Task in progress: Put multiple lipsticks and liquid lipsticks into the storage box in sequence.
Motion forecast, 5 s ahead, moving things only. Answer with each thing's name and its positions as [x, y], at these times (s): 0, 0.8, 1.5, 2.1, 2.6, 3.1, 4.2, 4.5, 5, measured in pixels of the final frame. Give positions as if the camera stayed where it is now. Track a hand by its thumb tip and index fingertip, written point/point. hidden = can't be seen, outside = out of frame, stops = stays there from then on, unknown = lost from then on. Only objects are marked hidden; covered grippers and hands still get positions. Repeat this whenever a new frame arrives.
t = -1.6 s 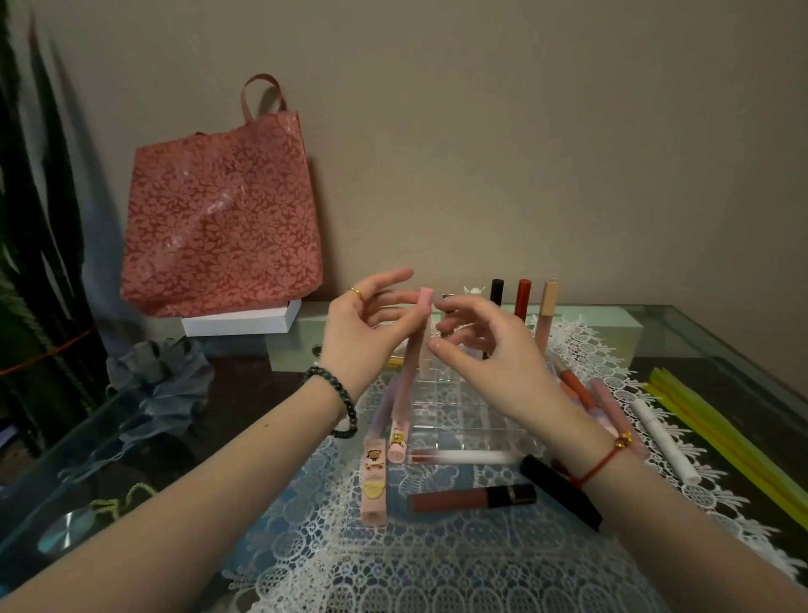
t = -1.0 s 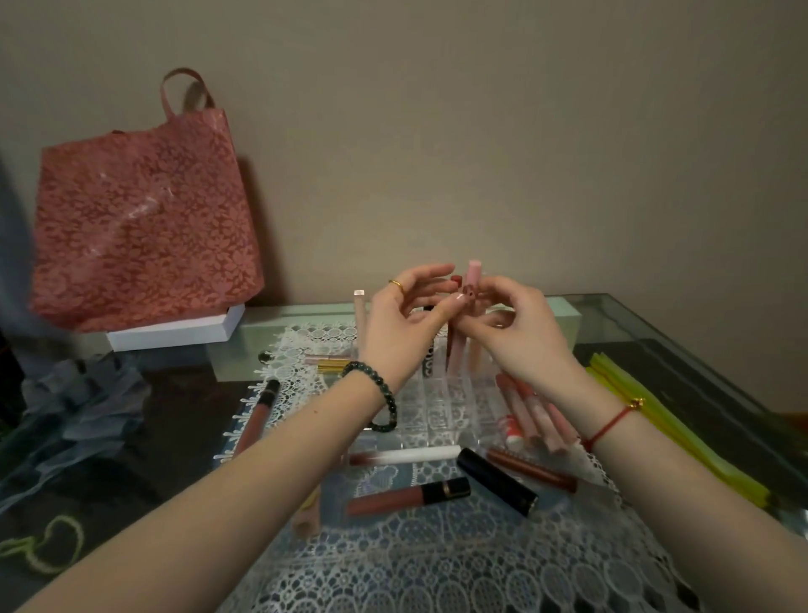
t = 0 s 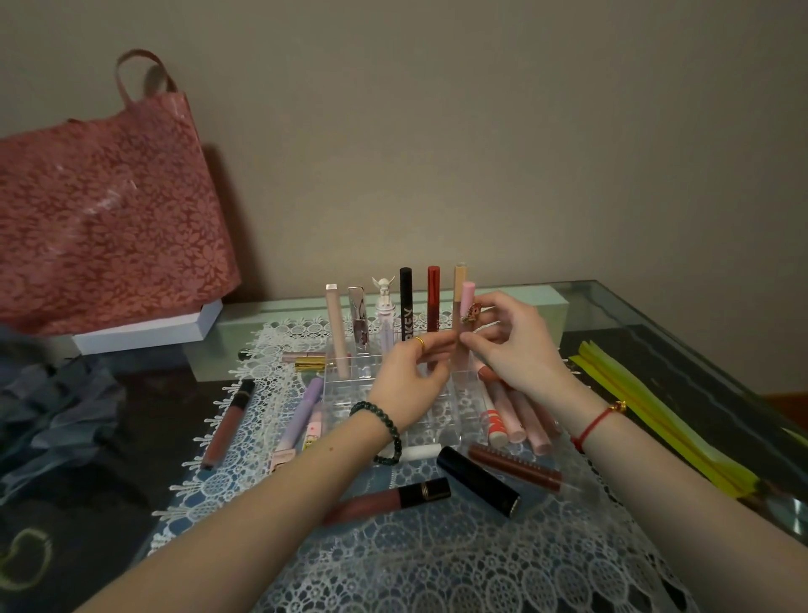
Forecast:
red-brown lip gloss with clear cap: [526, 471] [526, 471] [527, 471] [545, 474] [521, 390] [442, 318] [438, 331] stops
left hand: [446, 360]/[465, 328] [439, 357]/[448, 327] [516, 461]/[526, 430] [519, 464]/[531, 442] [518, 418]/[527, 384] [454, 330]/[447, 302] [446, 349]/[438, 327] [446, 348]/[436, 325] [439, 346]/[427, 321]
right hand: [459, 334]/[459, 302] [463, 340]/[466, 309] [528, 454]/[520, 409] [546, 490]/[533, 459] [532, 401]/[533, 357] [441, 292]/[434, 263] [427, 302]/[423, 287] [428, 304]/[424, 289] [439, 296]/[428, 286]

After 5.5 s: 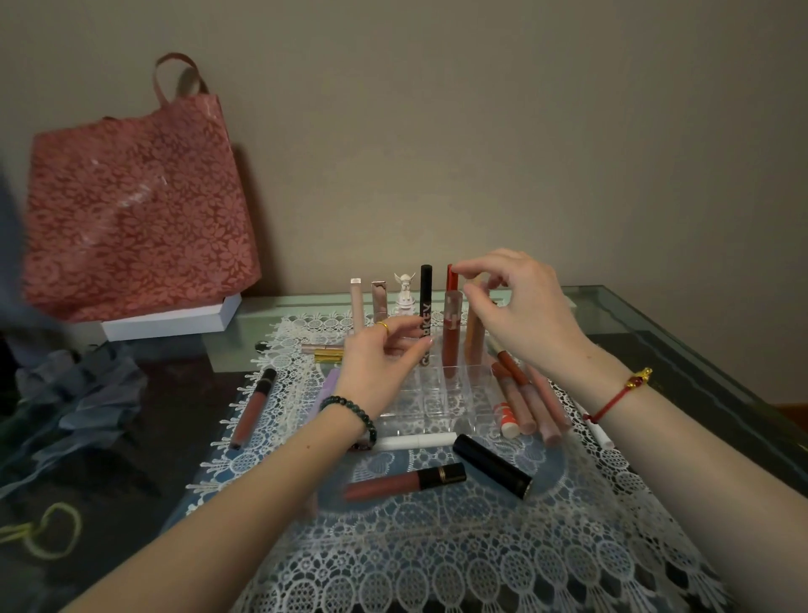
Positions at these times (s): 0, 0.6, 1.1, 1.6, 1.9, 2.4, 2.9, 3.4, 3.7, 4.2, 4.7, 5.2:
rose liquid lipstick with black cap: [254, 408] [254, 408] [251, 403] [256, 403] [251, 388] [266, 335] [376, 285] [420, 311] [427, 315] [428, 317] [429, 328] [432, 336]
left hand: [429, 338]/[421, 313] [262, 371]/[251, 349] [262, 414]/[255, 396] [265, 415]/[252, 388] [257, 417]/[244, 378] [279, 379]/[259, 331] [388, 322]/[375, 287] [430, 336]/[419, 307] [438, 337]/[427, 309] [438, 337]/[425, 310] [435, 345]/[425, 317] [433, 348]/[427, 320]
right hand: [463, 279]/[448, 266] [321, 337]/[306, 303] [243, 383]/[250, 346] [250, 380]/[264, 360] [247, 372]/[267, 340] [268, 316]/[275, 284] [379, 261]/[379, 235] [419, 281]/[413, 262] [424, 282]/[418, 261] [427, 280]/[423, 263] [423, 295]/[421, 282] [431, 309]/[428, 288]

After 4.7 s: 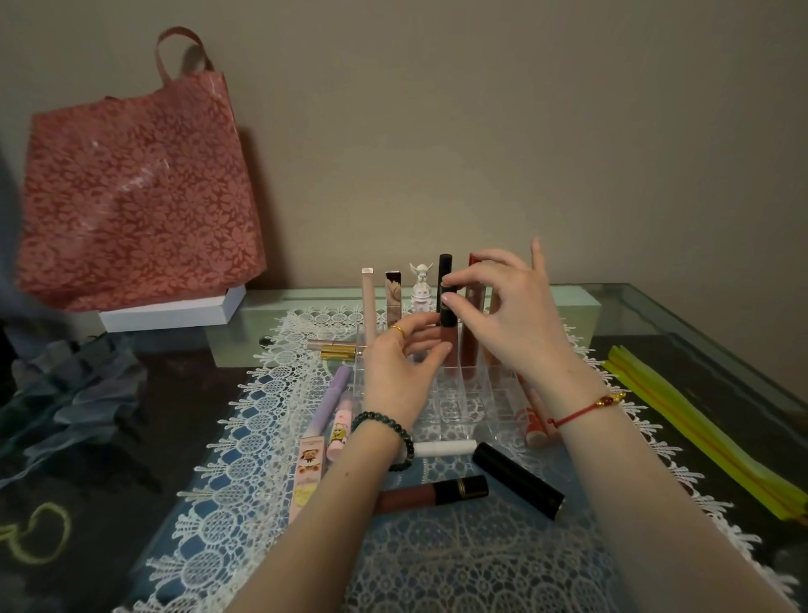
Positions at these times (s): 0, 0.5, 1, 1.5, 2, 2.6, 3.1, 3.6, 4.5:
rose liquid lipstick with black and gold cap: [427, 494] [427, 494] [427, 494] [427, 494] [424, 487] [419, 460] [427, 301] [424, 308] [422, 328]
left hand: [453, 342]/[443, 312] [451, 346]/[444, 315] [441, 340]/[431, 309] [436, 436]/[437, 416] [446, 506]/[442, 460] [431, 481]/[440, 461] [431, 326]/[428, 301] [428, 321]/[421, 300] [429, 341]/[423, 317]
right hand: [441, 286]/[440, 272] [450, 302]/[447, 280] [449, 307]/[446, 276] [429, 428]/[415, 400] [435, 494]/[424, 461] [449, 465]/[431, 442] [422, 295]/[433, 268] [421, 311]/[429, 281] [424, 329]/[429, 296]

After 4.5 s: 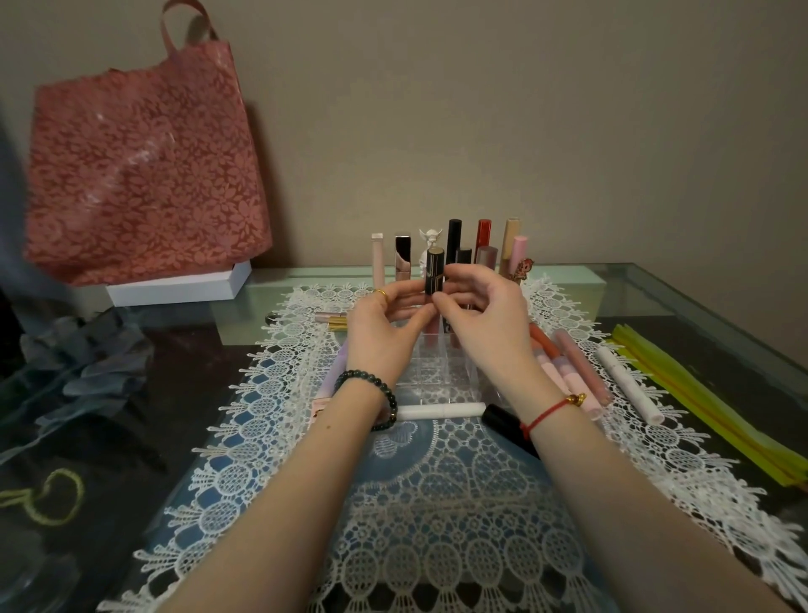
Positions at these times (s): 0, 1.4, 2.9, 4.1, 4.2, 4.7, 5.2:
white lip gloss with red tip: [432, 411] [432, 411] [421, 421] [402, 261] [401, 266] [399, 293] [400, 299]
left hand: [439, 306]/[434, 280] [382, 297]/[374, 271] [328, 377]/[329, 361] [334, 370]/[336, 353] stops
right hand: [433, 294]/[439, 262] [515, 276]/[522, 241] [442, 421]/[431, 404] [392, 223]/[388, 203] [387, 230]/[386, 208] [385, 251]/[386, 234] [385, 260]/[386, 245]

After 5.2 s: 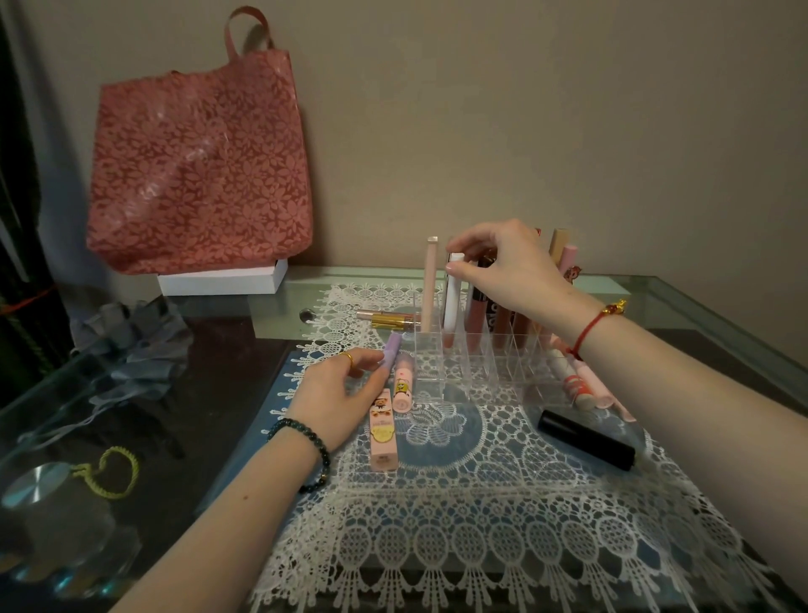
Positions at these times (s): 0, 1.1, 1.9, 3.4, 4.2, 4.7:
slim clear rose-pink lip gloss: [385, 313] [385, 313] [382, 313] [430, 264] [432, 280] [428, 291]
left hand: [388, 362]/[387, 350] [388, 368]/[386, 352] [364, 309]/[374, 298] [426, 218]/[409, 198] [435, 302]/[428, 281] [434, 315]/[427, 299]
right hand: [443, 262]/[442, 248] [480, 319]/[476, 282] [479, 377]/[478, 344] [429, 256]/[434, 211] [411, 249]/[419, 238] [411, 256]/[415, 240]

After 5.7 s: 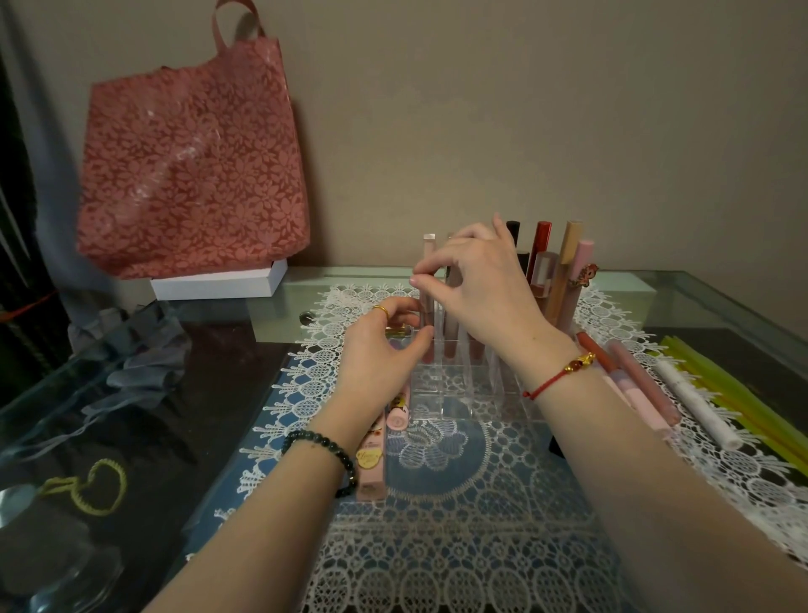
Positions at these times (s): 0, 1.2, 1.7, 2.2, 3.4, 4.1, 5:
lavender lipstick tube: hidden [387, 362] [387, 367] [386, 293] [432, 317] [426, 336] [428, 335]
left hand: [432, 327]/[426, 305] [399, 360]/[384, 349] [391, 371]/[376, 356] [382, 323]/[379, 294] [399, 367]/[431, 311] [394, 369]/[424, 323] [408, 365]/[417, 328]
right hand: [407, 268]/[407, 262] [426, 354]/[416, 324] [428, 369]/[419, 335] [414, 364]/[427, 292] [429, 314]/[432, 286] [421, 332]/[425, 301] [627, 313]/[631, 288]

